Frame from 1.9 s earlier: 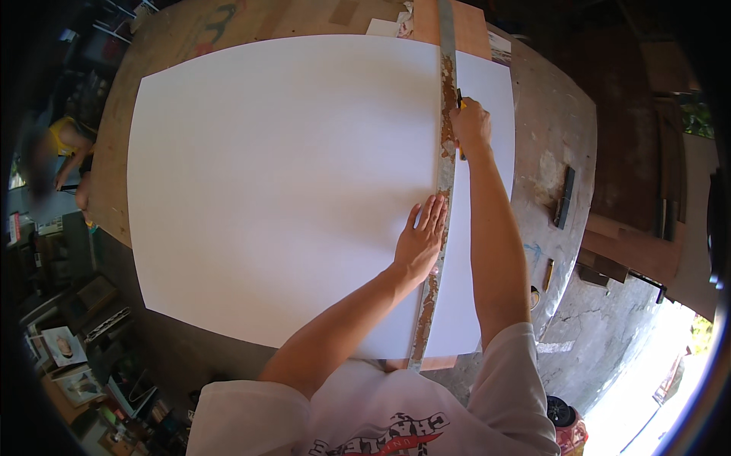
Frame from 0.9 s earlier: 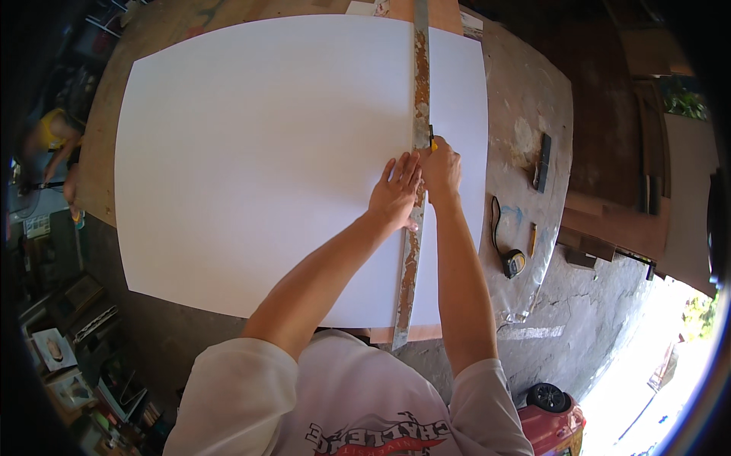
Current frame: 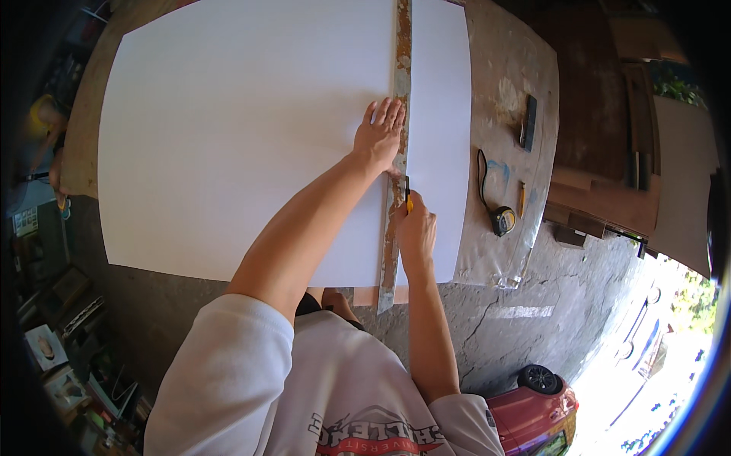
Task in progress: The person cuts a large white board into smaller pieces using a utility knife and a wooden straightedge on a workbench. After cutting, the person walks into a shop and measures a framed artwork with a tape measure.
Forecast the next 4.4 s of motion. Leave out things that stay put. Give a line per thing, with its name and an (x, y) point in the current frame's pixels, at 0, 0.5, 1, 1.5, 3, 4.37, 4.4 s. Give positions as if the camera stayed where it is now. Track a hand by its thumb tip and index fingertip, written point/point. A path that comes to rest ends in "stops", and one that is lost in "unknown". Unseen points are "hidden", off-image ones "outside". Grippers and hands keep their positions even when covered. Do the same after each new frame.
yellow and black utility knife: (409, 203) (399, 270) (391, 305) (445, 267) (419, 19) (406, 133) (407, 136)
right hand: (403, 203)/(408, 203) (396, 269)/(401, 259) (390, 306)/(396, 293) (436, 264)/(443, 251) (418, 9)/(416, 13) (405, 140)/(408, 137) (405, 145)/(407, 142)

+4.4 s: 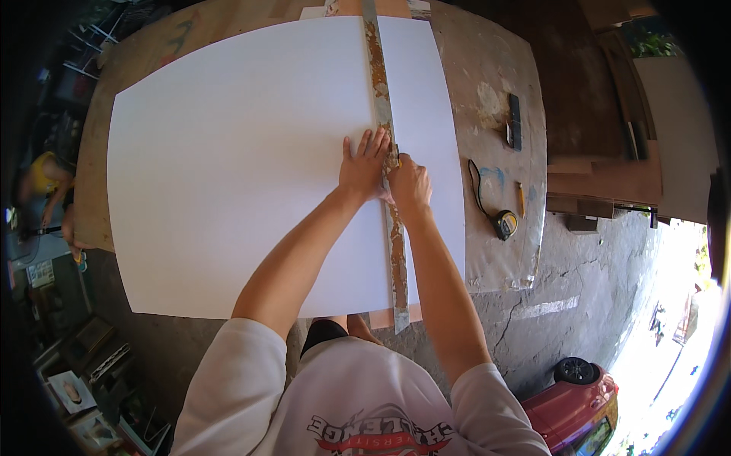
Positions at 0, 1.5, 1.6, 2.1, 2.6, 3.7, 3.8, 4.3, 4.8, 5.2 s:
large white board: (246, 169) (246, 169) (246, 169) (246, 169) (246, 169) (239, 164) (238, 166) (239, 169) (231, 165) (208, 199)
narrow white board strip: hidden (426, 173) (426, 173) (427, 155) (488, 154) stops
long worn straightedge: (387, 145) (378, 152) (378, 152) (378, 147) (382, 150) (397, 142) (396, 140) (406, 143) (445, 118) (484, 132)
yellow and black utility knife: (397, 160) (405, 327) (407, 328) (463, 235) (524, 236) (421, 284) (423, 288) (434, 285) (492, 248) (503, 278)
left hand: (387, 202)/(385, 136) (381, 197)/(377, 128) (381, 198)/(377, 129) (383, 204)/(378, 136) (383, 210)/(372, 163) (271, 281)/(270, 273) (272, 283)/(268, 274) (270, 284)/(265, 274) (221, 300)/(212, 285) (160, 335)/(162, 321)
right hand: (396, 169)/(399, 166) (405, 329)/(410, 316) (409, 330)/(414, 318) (455, 234)/(466, 231) (515, 231)/(521, 231) (408, 298)/(431, 283) (411, 302)/(433, 284) (419, 300)/(443, 279) (483, 251)/(493, 246) (495, 276)/(507, 274)

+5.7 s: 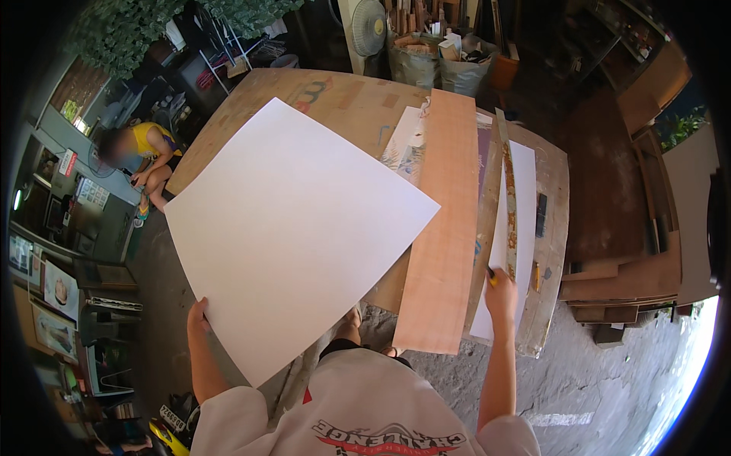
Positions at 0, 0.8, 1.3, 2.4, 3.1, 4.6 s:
large white board: (286, 228) (268, 218) (324, 184) (378, 214) (372, 210) (376, 215)
long worn straightedge: (511, 199) (509, 206) (509, 206) (516, 226) (486, 206) (425, 217)
yellow and black utility knife: (492, 276) (409, 183) (484, 226) (508, 336) (448, 341) (397, 366)
left hand: (204, 295)/(209, 295) (185, 288)/(189, 291) (187, 219)/(191, 221) (255, 189)/(255, 193) (254, 196)/(253, 191) (428, 215)/(435, 173)
right hand: (488, 277)/(491, 271) (401, 183)/(410, 180) (470, 222)/(476, 229) (499, 338)/(513, 334) (443, 336)/(453, 332) (393, 366)/(414, 351)

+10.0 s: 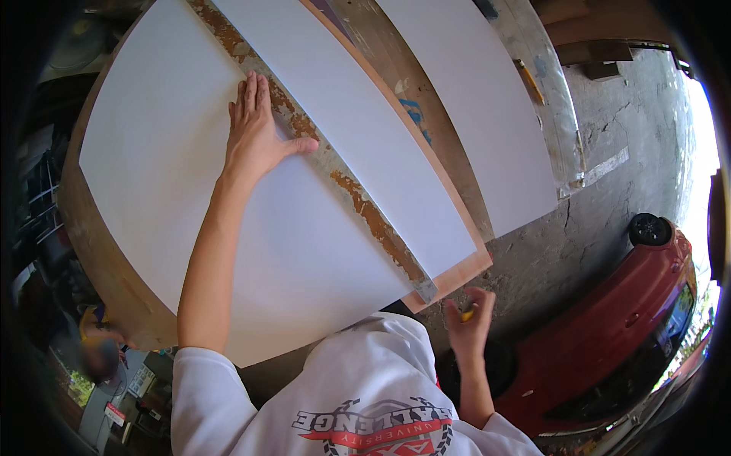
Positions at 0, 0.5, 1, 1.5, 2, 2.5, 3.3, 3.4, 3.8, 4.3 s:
long worn straightedge: (306, 135) (306, 124) (285, 114) (273, 72) (274, 66) (275, 60) (273, 63) (272, 64) (274, 69) hidden
yellow and black utility knife: (466, 313) (489, 339) (310, 50) outside outside outside outside outside (233, 2) (263, 28)
left hand: (313, 147)/(259, 78) (317, 134)/(270, 71) (323, 151)/(268, 88) (334, 154)/(275, 86) unknown
right hand: (453, 308)/(468, 294) (477, 338)/(487, 318) (332, 88)/(322, 16) outside outside outside outside outside (227, 5)/(235, 3) (259, 38)/(264, 27)

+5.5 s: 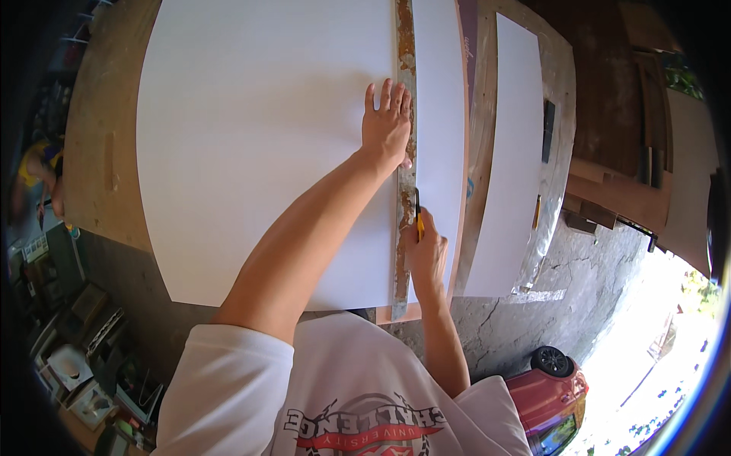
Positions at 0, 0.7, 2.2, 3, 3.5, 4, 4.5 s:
long worn straightedge: (408, 114) hidden (406, 79) (410, 80) (412, 81) (412, 87) (412, 98)
yellow and black utility knife: (419, 225) (411, 300) outside outside outside (422, 18) (429, 98)
right hand: (415, 219)/(422, 204) (407, 302)/(413, 286) outside outside outside (416, 18)/(421, 17) (421, 102)/(425, 94)

